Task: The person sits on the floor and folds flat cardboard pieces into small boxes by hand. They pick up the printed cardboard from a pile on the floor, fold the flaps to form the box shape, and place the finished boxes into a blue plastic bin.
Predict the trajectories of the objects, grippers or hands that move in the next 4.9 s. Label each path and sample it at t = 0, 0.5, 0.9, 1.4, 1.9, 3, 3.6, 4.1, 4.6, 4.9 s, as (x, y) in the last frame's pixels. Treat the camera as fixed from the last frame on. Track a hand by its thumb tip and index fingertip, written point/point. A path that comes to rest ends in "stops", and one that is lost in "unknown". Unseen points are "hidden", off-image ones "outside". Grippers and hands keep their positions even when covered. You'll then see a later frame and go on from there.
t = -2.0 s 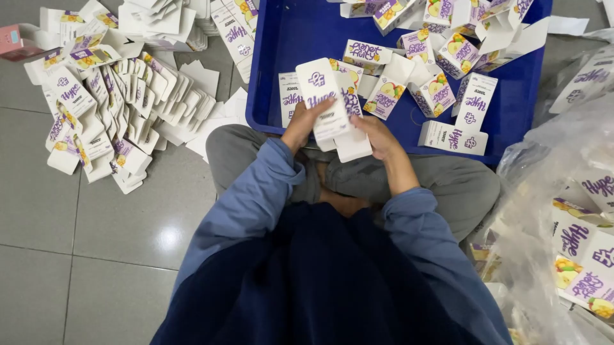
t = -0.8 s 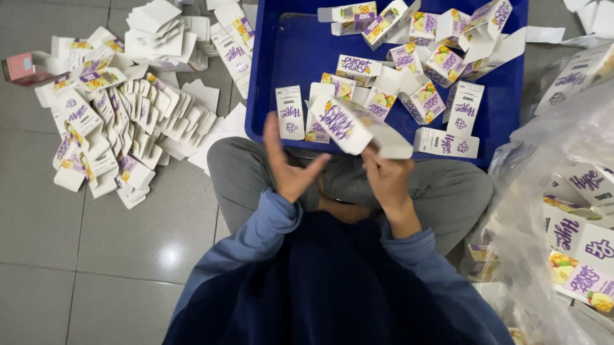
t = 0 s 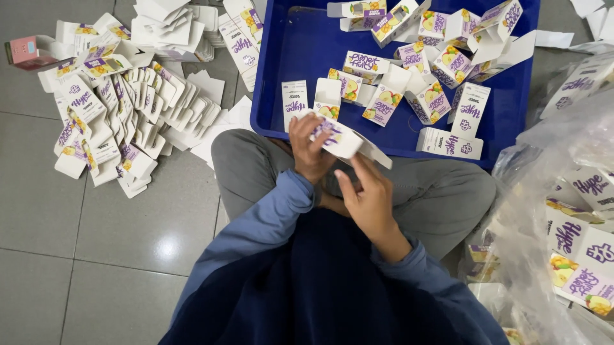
white and purple Hype toner carton: (342, 140) (352, 147) (356, 141) (337, 138) (340, 119) (352, 167) (351, 151) (352, 152) (350, 154) (348, 155)
left hand: (343, 137)/(330, 131) (331, 133)/(354, 124) (331, 143)/(323, 103) (328, 139)/(320, 134) (308, 123)/(285, 101) (366, 173)/(347, 142) (359, 150)/(333, 100) (362, 172)/(337, 108) (361, 173)/(335, 102) (357, 172)/(332, 102)
right hand: (339, 169)/(348, 142) (359, 157)/(358, 158) (369, 153)/(368, 155) (362, 152)/(359, 153) (373, 141)/(368, 135) (360, 153)/(364, 138) (369, 132)/(407, 103) (375, 126)/(375, 124) (368, 135)/(363, 126) (368, 137)/(361, 127)

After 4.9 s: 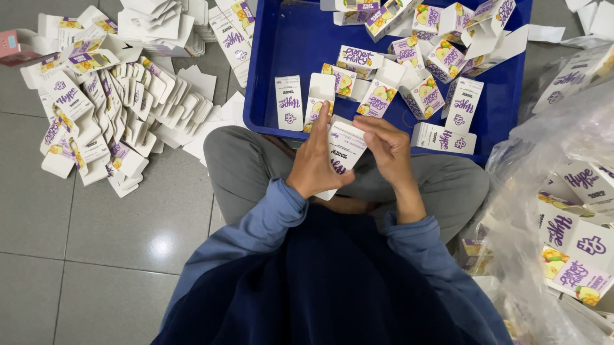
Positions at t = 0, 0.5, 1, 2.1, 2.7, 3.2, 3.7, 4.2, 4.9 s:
white and purple Hype toner carton: (342, 151) (340, 151) (392, 108) (374, 126) (372, 124) (384, 112) (337, 113) (304, 93) (321, 94)
white cardboard insert: hidden hidden hidden (247, 107) (223, 75) (315, 90) (347, 94) (347, 101) (396, 98)
left hand: (352, 169)/(326, 97) (351, 167)/(318, 98) (266, 129)/(247, 105) (241, 121)/(244, 96) (212, 77)/(204, 68) (296, 90)/(307, 86) (345, 139)/(330, 95) (295, 102)/(316, 94) (334, 130)/(321, 95)
right hand: (363, 133)/(355, 123) (347, 137)/(343, 123) (414, 101)/(409, 99) (397, 108)/(399, 103) (395, 110)/(396, 101) (397, 104)/(386, 103) (351, 113)/(343, 126) (357, 109)/(354, 99) (419, 97)/(394, 95)

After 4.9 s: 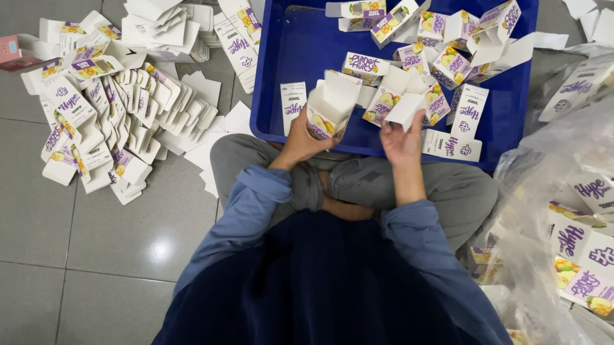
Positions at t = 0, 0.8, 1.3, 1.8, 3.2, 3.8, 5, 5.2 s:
white and purple Hype toner carton: (329, 107) (326, 114) (324, 120) (320, 121) (322, 115) (414, 99) (424, 117) (424, 117)
white cardboard insert: (405, 109) (352, 119) (338, 124) (332, 122) (320, 116) hidden hidden hidden
left hand: (343, 143)/(329, 109) (336, 131)/(321, 94) (339, 128)/(315, 98) (333, 128)/(314, 102) (330, 124)/(301, 99) (340, 135)/(334, 106) (169, 109)/(172, 111) (149, 95)/(146, 107)
right hand: (429, 109)/(403, 106) (347, 127)/(361, 103) (329, 137)/(346, 107) (326, 131)/(320, 113) (309, 131)/(315, 114) (415, 98)/(420, 94) (385, 111)/(382, 101) (382, 112)/(379, 102)

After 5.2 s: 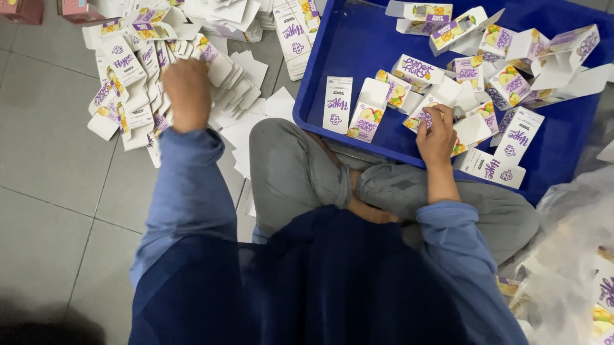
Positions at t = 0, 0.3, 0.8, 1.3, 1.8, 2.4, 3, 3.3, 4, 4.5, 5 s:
white and purple Hype toner carton: (209, 58) (253, 65) (248, 79) (268, 61) (408, 109) (417, 105) (390, 118) (398, 123) (416, 100) (403, 117) (388, 136)
flat fruit-printed carton blank: hidden hidden (251, 95) (261, 111) stops
left hand: (198, 67)/(192, 79) (195, 61)/(201, 55) (214, 85)/(213, 85) (249, 72)/(247, 72) (387, 89)/(392, 61) (407, 123)/(390, 83) (384, 118)/(384, 110) (381, 105)/(386, 110) (372, 83)/(406, 112) (403, 131)/(390, 81) (392, 132)/(392, 109)
right hand: (425, 122)/(424, 111) (421, 125)/(419, 115) (406, 127)/(403, 121) (388, 129)/(406, 102) (398, 136)/(428, 98) (400, 122)/(410, 122) (403, 136)/(416, 104) (419, 146)/(430, 102) (416, 120)/(442, 89) (416, 117)/(435, 88) (397, 127)/(404, 117)

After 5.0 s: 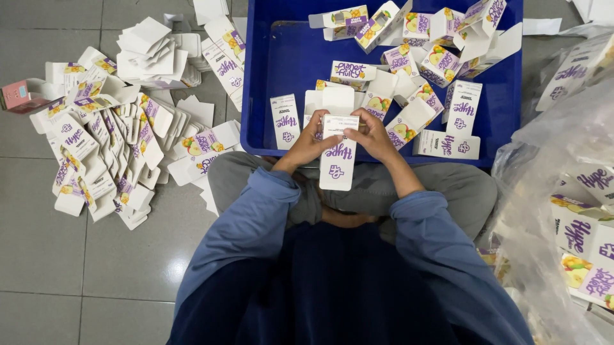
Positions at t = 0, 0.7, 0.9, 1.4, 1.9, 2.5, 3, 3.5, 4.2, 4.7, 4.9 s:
white and purple Hype toner carton: (338, 142) (336, 140) (338, 141) (341, 141) (341, 142) (341, 143) (337, 142) (343, 134) (359, 134) stops
flat fruit-printed carton blank: (203, 150) (203, 150) (203, 150) (203, 150) (203, 150) (203, 150) (203, 150) (203, 150) (221, 140) (220, 192) hidden
left hand: (340, 138)/(333, 116) (353, 158)/(326, 104) (352, 160)/(328, 104) (351, 164)/(335, 109) (349, 162)/(326, 106) (348, 161)/(321, 106) (348, 159)/(315, 103) (354, 147)/(325, 107) (220, 142)/(217, 117) (227, 167)/(224, 165) (230, 140)/(222, 131)
right hand: (344, 131)/(348, 121) (343, 126)/(354, 110) (361, 111)/(360, 110) (360, 116)/(353, 105) (352, 129)/(349, 110) (342, 134)/(339, 109) (345, 133)/(346, 114) (352, 124)/(379, 99) (370, 119)/(388, 100) stops

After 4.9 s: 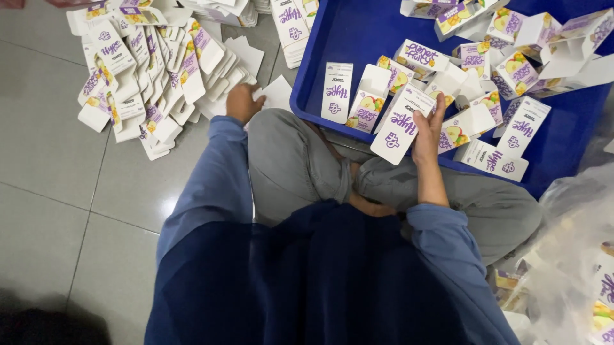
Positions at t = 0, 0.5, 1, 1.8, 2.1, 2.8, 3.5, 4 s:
white and purple Hype toner carton: (402, 124) (399, 127) (398, 124) (401, 130) (351, 65) (368, 75) (359, 73) (360, 75)
white cardboard insert: (274, 94) (275, 100) (253, 51) (386, 143) (378, 106) (387, 114) (385, 102) (380, 101)
left hand: (263, 99)/(257, 88) (282, 114)/(272, 86) (233, 38)/(239, 46) (393, 147)/(391, 144) (365, 93)/(365, 89) (373, 99)/(373, 101) stops
right hand: (417, 113)/(443, 94) (413, 113)/(441, 93) (413, 110)/(439, 92) (411, 112)/(396, 113) (407, 123)/(398, 99) (401, 110)/(403, 97) (391, 112)/(404, 101) (369, 113)/(395, 89)

